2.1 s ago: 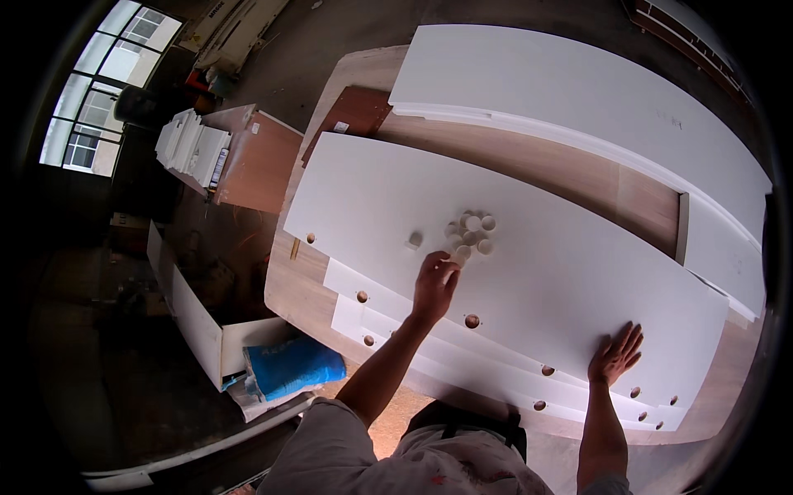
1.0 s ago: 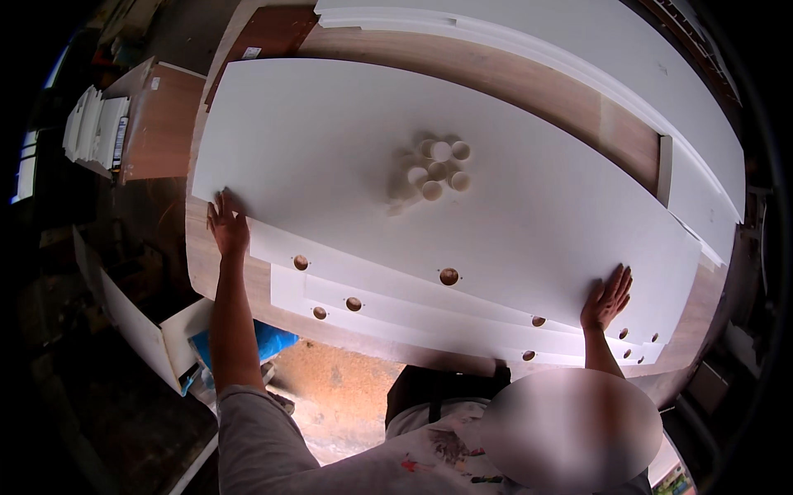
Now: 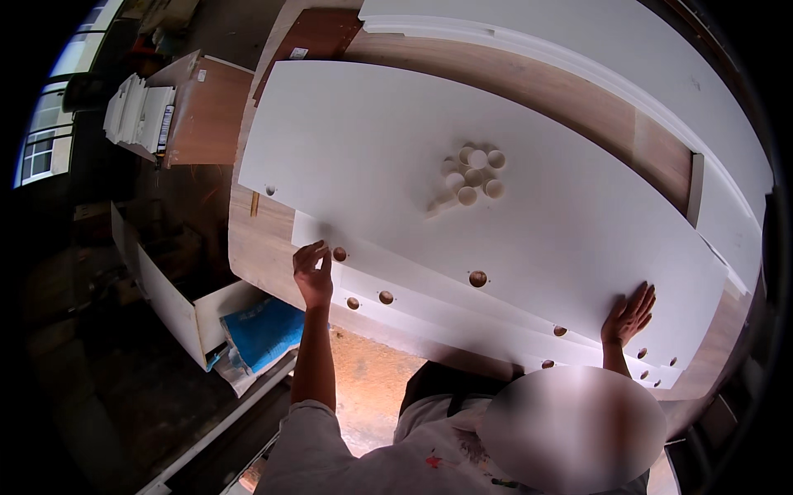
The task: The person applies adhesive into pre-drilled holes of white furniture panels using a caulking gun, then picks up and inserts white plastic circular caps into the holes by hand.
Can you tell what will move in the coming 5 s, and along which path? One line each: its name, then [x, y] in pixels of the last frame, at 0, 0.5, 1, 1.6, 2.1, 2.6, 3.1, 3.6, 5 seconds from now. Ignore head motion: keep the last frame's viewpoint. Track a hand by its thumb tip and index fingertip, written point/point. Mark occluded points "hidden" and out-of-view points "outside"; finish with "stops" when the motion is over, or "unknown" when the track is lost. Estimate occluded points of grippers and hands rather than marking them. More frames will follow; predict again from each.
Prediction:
white plastic cap: [321, 254] [333, 258] [336, 257] stops
white plastic cap: hidden hidden hidden hidden [439, 201] [439, 201] [431, 205] [380, 296] hidden
left hand: [330, 253]/[330, 248] [344, 263]/[344, 255] [374, 249]/[375, 234] [474, 273]/[473, 266] [475, 273]/[465, 270] [528, 277]/[538, 248] [441, 207]/[436, 198] [384, 300]/[383, 294] [401, 327]/[387, 293]

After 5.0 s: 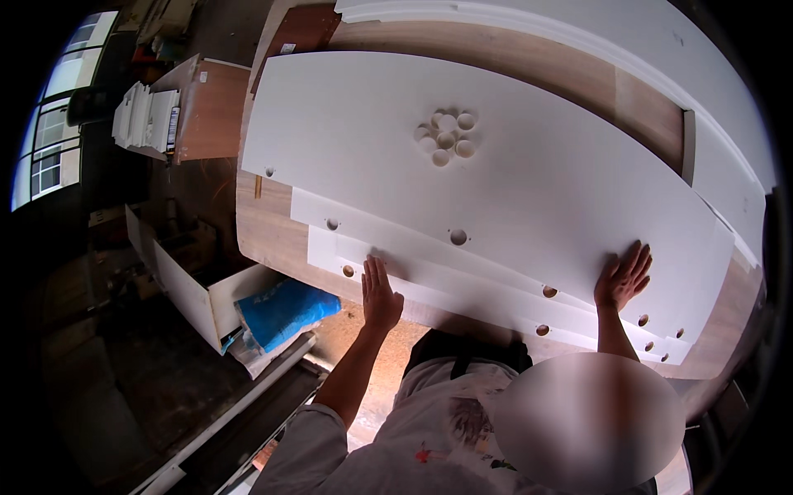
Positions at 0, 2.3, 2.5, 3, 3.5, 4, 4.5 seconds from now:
white plastic cap: [440, 157] [440, 157] [440, 157] [546, 291] [554, 293] [545, 288] [536, 292]
white furniture panel with holes: [387, 238] [387, 238] [387, 238] [387, 238] [387, 238] [611, 325] [597, 309]
left hand: [395, 292]/[380, 259] [360, 247]/[360, 245] [410, 185]/[406, 177] [532, 301]/[534, 301] [545, 294]/[547, 292] [528, 292]/[529, 290] [523, 296]/[522, 294]

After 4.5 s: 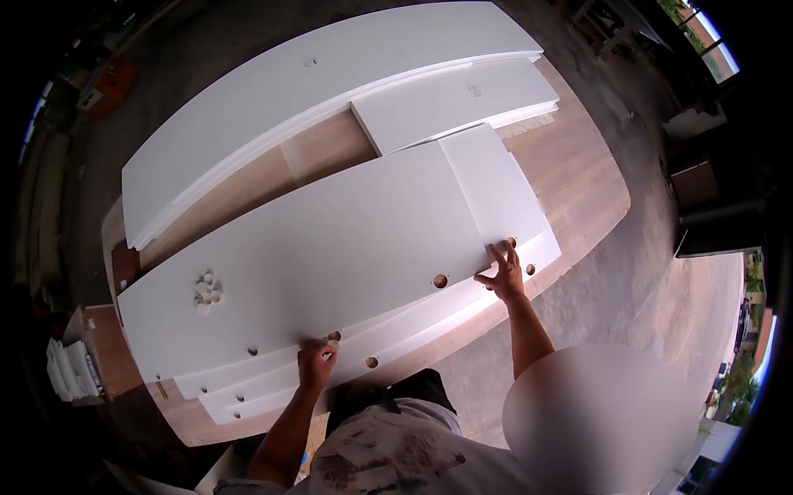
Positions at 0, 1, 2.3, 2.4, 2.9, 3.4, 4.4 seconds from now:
white furniture panel with holes: [365, 322] [355, 334] stops
left hand: [338, 354]/[334, 354] [332, 356]/[329, 354] [354, 372]/[342, 340] [356, 372]/[344, 340] [352, 369]/[347, 345] [256, 324]/[250, 315] [236, 306]/[221, 296]
right hand: [481, 277]/[496, 246] [483, 285]/[498, 261] [491, 301]/[503, 278] [487, 330]/[498, 306] [473, 403]/[480, 387] [476, 403]/[481, 391] [513, 406]/[517, 394]

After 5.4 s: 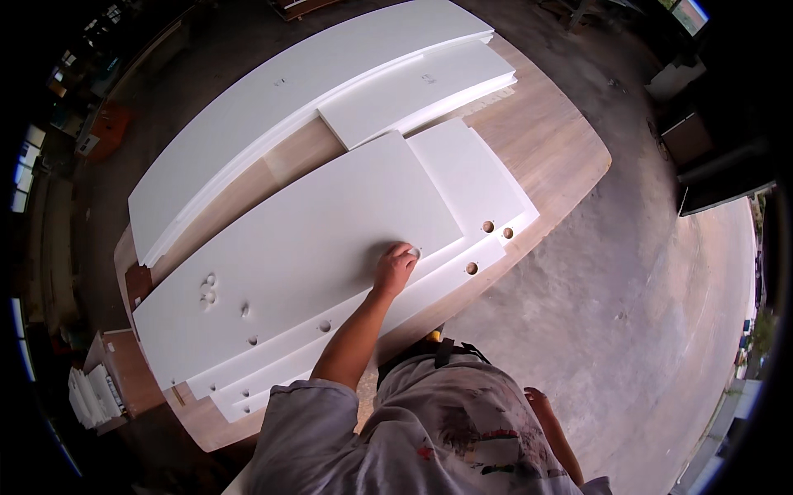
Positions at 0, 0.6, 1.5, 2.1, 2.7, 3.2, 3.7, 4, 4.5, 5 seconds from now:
white plastic cap: hidden hidden [379, 273] [484, 228] stops
left hand: [417, 259]/[416, 259] [411, 258]/[405, 238] [397, 279]/[394, 257] [487, 236]/[488, 224] [485, 265]/[488, 227] [482, 242]/[478, 208] [253, 297]/[217, 304] [240, 273]/[218, 268] [396, 234]/[390, 226] [437, 231]/[427, 218]
right hand: [523, 397]/[526, 388] [514, 401]/[515, 394] [516, 407]/[514, 400] [513, 406]/[515, 401] [505, 336]/[506, 331] [471, 248]/[470, 235] [462, 266]/[463, 251] [449, 250]/[450, 235] [462, 248]/[463, 234] [430, 218]/[434, 210]

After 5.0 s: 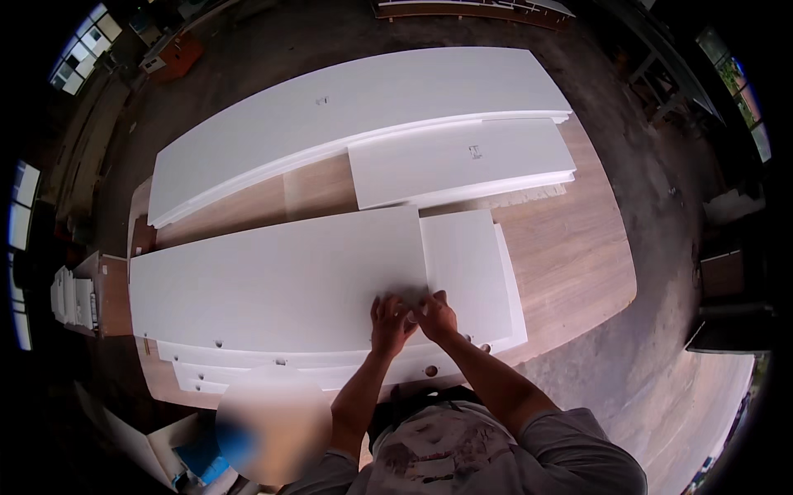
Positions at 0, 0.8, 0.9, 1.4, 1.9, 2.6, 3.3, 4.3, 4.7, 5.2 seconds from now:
white plastic cap: hidden [478, 340] [499, 345] [487, 351] stops
white plastic cap: hidden hidden hidden [359, 287] [356, 295] [442, 378] [435, 375] [424, 378] stops
white plastic cap: hidden hidden hidden [375, 345] [375, 345] [375, 345] [375, 345] [375, 345] [380, 346] [363, 382]
white plastic cap: hidden [373, 296] [369, 284] stops
white furniture panel with holes: [456, 266] [456, 266] [456, 266] [456, 266] [456, 266] [456, 266] [456, 266] [456, 266] [470, 280] [467, 266]
left hand: [419, 319]/[414, 305] [373, 293]/[367, 274] [368, 292]/[362, 273] [355, 290]/[350, 273] [359, 299]/[350, 289] [439, 376]/[433, 366] [384, 371]/[389, 377] [381, 340]/[385, 351] [392, 331]/[379, 328] [366, 369]/[364, 370]
right hand: [416, 306]/[425, 298] [488, 338]/[494, 338] [503, 343]/[508, 345] [494, 349]/[495, 353] [473, 375]/[491, 347] [475, 382]/[473, 360] [434, 369]/[443, 370] [442, 362]/[446, 366] [468, 331]/[460, 338] [460, 330]/[466, 318]

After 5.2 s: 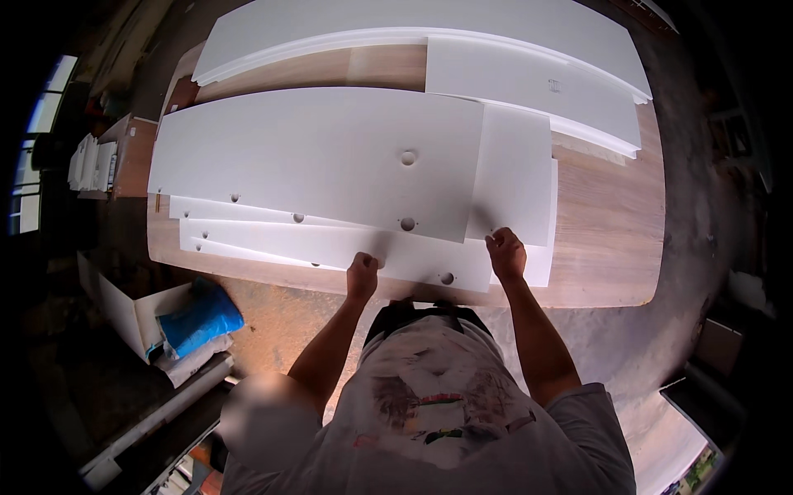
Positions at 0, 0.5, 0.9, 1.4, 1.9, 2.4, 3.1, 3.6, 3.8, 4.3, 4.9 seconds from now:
white plastic cap: [375, 262] [373, 285] [346, 304] [326, 290] [355, 291] [387, 268] [319, 258] [319, 255] [313, 259] [323, 256] [322, 259]
white furniture panel with holes: [307, 148] [307, 148] [299, 143] [290, 130] [304, 148] stops
white furniture panel with holes: [266, 257] [266, 257] [266, 257] [266, 257] [286, 255] [340, 263] stops
left hand: [379, 257]/[376, 259] [378, 280]/[375, 284] [353, 297]/[353, 301] [334, 285]/[336, 288] [362, 285]/[366, 287] [390, 261]/[394, 265] [323, 255]/[317, 261] [325, 255]/[320, 250] [318, 280]/[319, 258] [327, 287]/[330, 256] [294, 173]/[291, 173]
right hand: [486, 243]/[496, 233] [457, 231]/[443, 201] [468, 231]/[450, 198] [482, 220]/[456, 181] [463, 293]/[465, 300] [477, 273]/[472, 267] [511, 329]/[508, 328] [495, 329]/[498, 327] [488, 323]/[492, 321] [492, 329]/[495, 327] [483, 337]/[482, 332]

